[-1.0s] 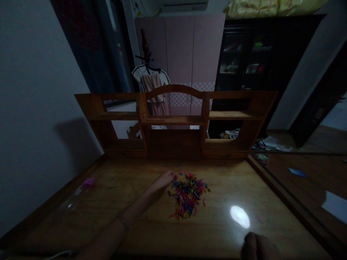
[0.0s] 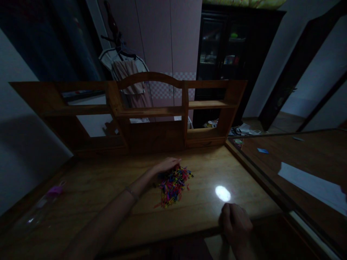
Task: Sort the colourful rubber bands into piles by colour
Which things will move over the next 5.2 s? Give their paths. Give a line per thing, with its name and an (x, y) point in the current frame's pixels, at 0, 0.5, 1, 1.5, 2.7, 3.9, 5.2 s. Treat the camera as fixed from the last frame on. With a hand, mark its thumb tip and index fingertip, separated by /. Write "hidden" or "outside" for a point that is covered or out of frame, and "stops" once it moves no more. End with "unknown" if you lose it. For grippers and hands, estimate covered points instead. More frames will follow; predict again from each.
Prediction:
clear bottle with pink cap: (43, 204) (43, 204) (43, 204) (43, 204) (43, 204) (88, 192) (186, 162)
left hand: (181, 159)/(180, 166) (181, 165)/(182, 170) (161, 213)/(163, 178) unknown
right hand: (227, 208)/(226, 215) (221, 201)/(224, 207) (189, 169)/(191, 167) (176, 188)/(181, 167) (180, 183)/(177, 180) (196, 192)/(194, 191) (191, 167)/(192, 160)

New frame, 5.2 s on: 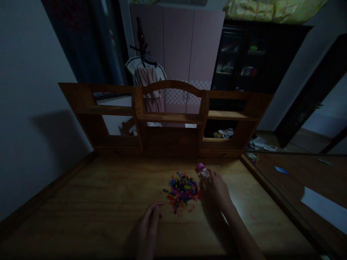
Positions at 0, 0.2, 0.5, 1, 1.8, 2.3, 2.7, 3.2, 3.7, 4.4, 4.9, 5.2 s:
pile of colourful rubber bands: (182, 192) (182, 192) (182, 192) (182, 196) (190, 205) (192, 205) (189, 206) stops
clear bottle with pink cap: (205, 174) (205, 174) (213, 175) stops
left hand: (158, 208)/(161, 206) (156, 210)/(157, 207) (158, 191)/(164, 187) (182, 177)/(188, 179) (184, 200)/(184, 191) (187, 208)/(188, 202) (184, 200)/(185, 201) (182, 201)/(183, 199) (180, 200)/(182, 200) (175, 197)/(176, 205) (170, 194)/(171, 202) (175, 202)/(176, 209)
right hand: (205, 179)/(206, 171) (205, 179)/(206, 172) (198, 174)/(194, 171) (190, 180)/(183, 181) (206, 200)/(199, 197) (217, 203)/(210, 202) (216, 203)/(210, 204) (215, 203)/(210, 203) (213, 203)/(208, 203) (213, 204)/(208, 205) (212, 204)/(207, 205) (205, 210)/(202, 201)

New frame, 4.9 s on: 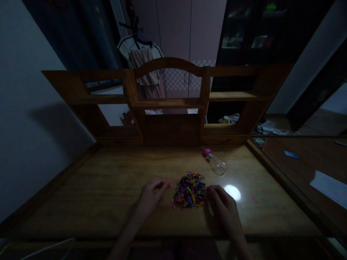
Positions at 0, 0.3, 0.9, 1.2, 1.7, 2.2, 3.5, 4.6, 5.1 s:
red-orange rubber band: (169, 186) (173, 189) (146, 161) (136, 156) (147, 160) stops
left hand: (169, 182)/(170, 188) (174, 189)/(175, 195) (146, 160)/(145, 164) (136, 157)/(136, 159) (123, 201)/(127, 202) (141, 199)/(142, 200) stops
right hand: (213, 190)/(208, 191) (204, 196)/(202, 188) (167, 195)/(163, 196) (145, 191)/(140, 192) (176, 177)/(173, 172) (186, 179)/(181, 179) (179, 171)/(176, 167) (162, 180)/(163, 178) (172, 189)/(168, 186)

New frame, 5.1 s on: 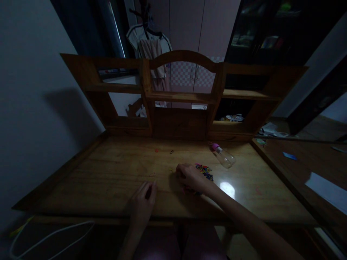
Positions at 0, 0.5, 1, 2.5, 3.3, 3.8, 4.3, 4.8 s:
pile of colourful rubber bands: (200, 178) (200, 178) (200, 178) (210, 189) (220, 192) stops
left hand: (155, 185)/(155, 187) (158, 182)/(160, 183) (174, 172)/(178, 172) (191, 198)/(187, 183) (217, 186)/(209, 174) (212, 188)/(208, 178) (203, 183)/(205, 175) (218, 213)/(216, 189)
right hand: (183, 178)/(179, 175) (198, 154)/(195, 150) (195, 160)/(194, 157) (214, 165)/(211, 168) (218, 165)/(211, 165) (222, 170)/(217, 176) (235, 182)/(227, 180) (229, 193)/(225, 185)

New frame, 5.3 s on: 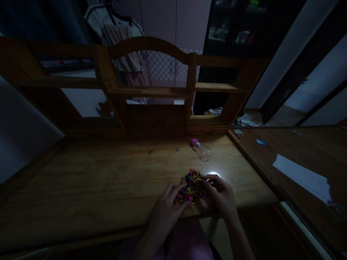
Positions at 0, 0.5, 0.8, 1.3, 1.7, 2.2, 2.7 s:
black rubber band: hidden hidden hidden (192, 188) (156, 162) (148, 157) (148, 157)
left hand: (189, 201)/(188, 185) (181, 191)/(186, 189) (181, 193)/(185, 191) (190, 196)/(192, 189) (156, 164)/(158, 164) (184, 168)/(186, 166) (190, 171)/(191, 171)
right hand: (205, 182)/(204, 180) (203, 182)/(201, 182) (204, 182)/(201, 182) (198, 193)/(197, 192) (208, 180)/(206, 176) (214, 177)/(210, 175) (213, 176)/(210, 175)

